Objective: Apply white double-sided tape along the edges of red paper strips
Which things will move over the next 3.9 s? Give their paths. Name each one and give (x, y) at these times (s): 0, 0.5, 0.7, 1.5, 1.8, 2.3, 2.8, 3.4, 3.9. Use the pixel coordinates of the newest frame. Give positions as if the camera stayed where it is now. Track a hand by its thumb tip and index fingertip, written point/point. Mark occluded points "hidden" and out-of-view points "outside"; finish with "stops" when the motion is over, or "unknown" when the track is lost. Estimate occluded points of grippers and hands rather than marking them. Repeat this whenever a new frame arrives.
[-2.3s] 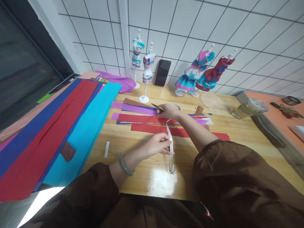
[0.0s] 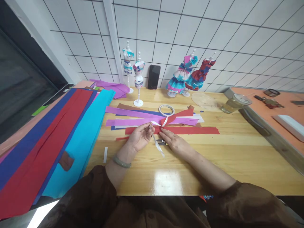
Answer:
white double-sided tape roll: (166, 110) (166, 110) (166, 110) (166, 110) (166, 110) (166, 110) (166, 110) (177, 97) (188, 91)
black and yellow snips: (161, 142) (166, 146) (168, 148) (191, 154) (199, 168) (187, 129) (179, 104) (183, 96) hidden
red paper strip: (164, 125) (164, 129) (166, 130) (190, 138) (200, 154) (157, 141) stops
length of white tape: (156, 142) (156, 140) (156, 140) (153, 137) (157, 144) (163, 148) (166, 149) (163, 146) (163, 144)
left hand: (149, 125)/(150, 123) (148, 123)/(149, 121) (147, 123)/(149, 121) (144, 121)/(146, 119) (149, 122)/(151, 121) (158, 130)/(158, 131) (164, 135)/(163, 136) (159, 132)/(159, 133) (160, 131)/(160, 133)
right hand: (168, 141)/(159, 133) (172, 144)/(164, 136) (174, 145)/(166, 138) (202, 155)/(190, 143) (209, 174)/(195, 155) (170, 158)/(158, 148) (177, 111)/(178, 111) (179, 103)/(179, 103) (191, 95)/(190, 95)

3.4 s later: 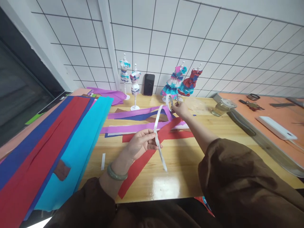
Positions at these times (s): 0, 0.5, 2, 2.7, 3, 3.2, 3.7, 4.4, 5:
white double-sided tape roll: (170, 103) (178, 98) (127, 146) (131, 140) (158, 137) (157, 131) (160, 131) (164, 129) (164, 129)
black and yellow snips: (177, 101) hidden (147, 125) (171, 135) (173, 119) (177, 120) (167, 139) (167, 142) (170, 139)
red paper strip: (154, 143) (154, 143) (143, 126) (145, 116) stops
red paper strip: (170, 136) (170, 136) (170, 136) (164, 128) (166, 118) (168, 119) (170, 123) stops
stack of purple, white and blue strips: (140, 129) (140, 129) (140, 129) (174, 121) (165, 112) stops
length of white tape: (159, 149) (159, 147) (115, 140) (123, 137) (153, 137) (159, 139) stops
left hand: (156, 135)/(156, 136) (156, 135)/(157, 136) (117, 148)/(121, 150) (123, 140)/(126, 144) (150, 133)/(153, 134) (155, 131)/(157, 131) (155, 134)/(157, 133) (155, 134)/(154, 135) (153, 134)/(152, 134)
right hand: (173, 108)/(173, 108) (183, 101)/(182, 100) (145, 128)/(146, 125) (170, 136)/(167, 134) (174, 121)/(171, 119) (173, 121)/(170, 119) (164, 141)/(160, 139) (160, 147)/(160, 150) (164, 144)/(161, 145)

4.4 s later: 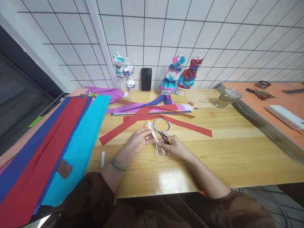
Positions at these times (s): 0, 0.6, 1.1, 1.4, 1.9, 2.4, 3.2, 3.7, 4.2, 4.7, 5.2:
black and yellow snips: (165, 138) (168, 135) (164, 141) (163, 144) (161, 143) (159, 139) (162, 144) (162, 144) (160, 141) (157, 139) (158, 139)
length of white tape: (156, 139) (158, 138) (155, 137) (153, 136) (153, 136) (153, 137) (153, 136) (154, 135) stops
right hand: (158, 144)/(158, 147) (161, 140)/(160, 141) (165, 135)/(162, 144) (162, 138)/(159, 147) (162, 138)/(160, 148) stops

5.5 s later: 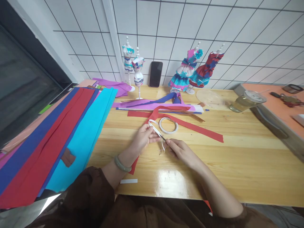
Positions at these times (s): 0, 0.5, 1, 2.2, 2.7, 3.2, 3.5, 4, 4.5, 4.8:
black and yellow snips: (164, 139) (163, 140) (163, 140) (174, 143) (171, 145) (166, 143) (163, 139) stops
right hand: (167, 140)/(168, 151) (166, 142)/(168, 151) (166, 144)/(165, 149) (175, 136)/(167, 144) (172, 139)/(166, 149) (167, 139)/(170, 152) (166, 140)/(167, 148) (165, 140)/(165, 146) (165, 140)/(166, 149) (165, 140)/(167, 149)

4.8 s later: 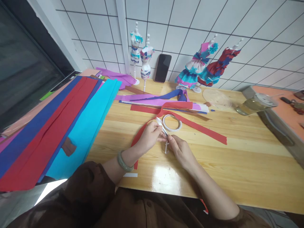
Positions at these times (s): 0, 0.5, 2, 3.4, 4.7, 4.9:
length of white tape: (163, 132) (163, 132) (164, 132) (167, 138) (164, 136) (164, 134)

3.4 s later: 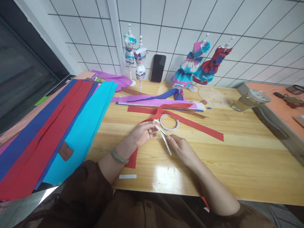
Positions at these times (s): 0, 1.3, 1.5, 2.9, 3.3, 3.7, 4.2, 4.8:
black and yellow snips: (164, 135) (163, 137) (163, 137) (179, 136) (178, 137) (183, 135) (195, 130) (168, 147)
length of white tape: (164, 138) (161, 135) (161, 134) (164, 136) (164, 137) (165, 135) (160, 140) (157, 134)
right hand: (168, 137)/(170, 147) (167, 138)/(168, 148) (167, 138)/(169, 148) (168, 140)/(174, 139) (167, 140)/(172, 140) (172, 136)/(178, 138) (195, 124)/(186, 133) (168, 138)/(163, 147)

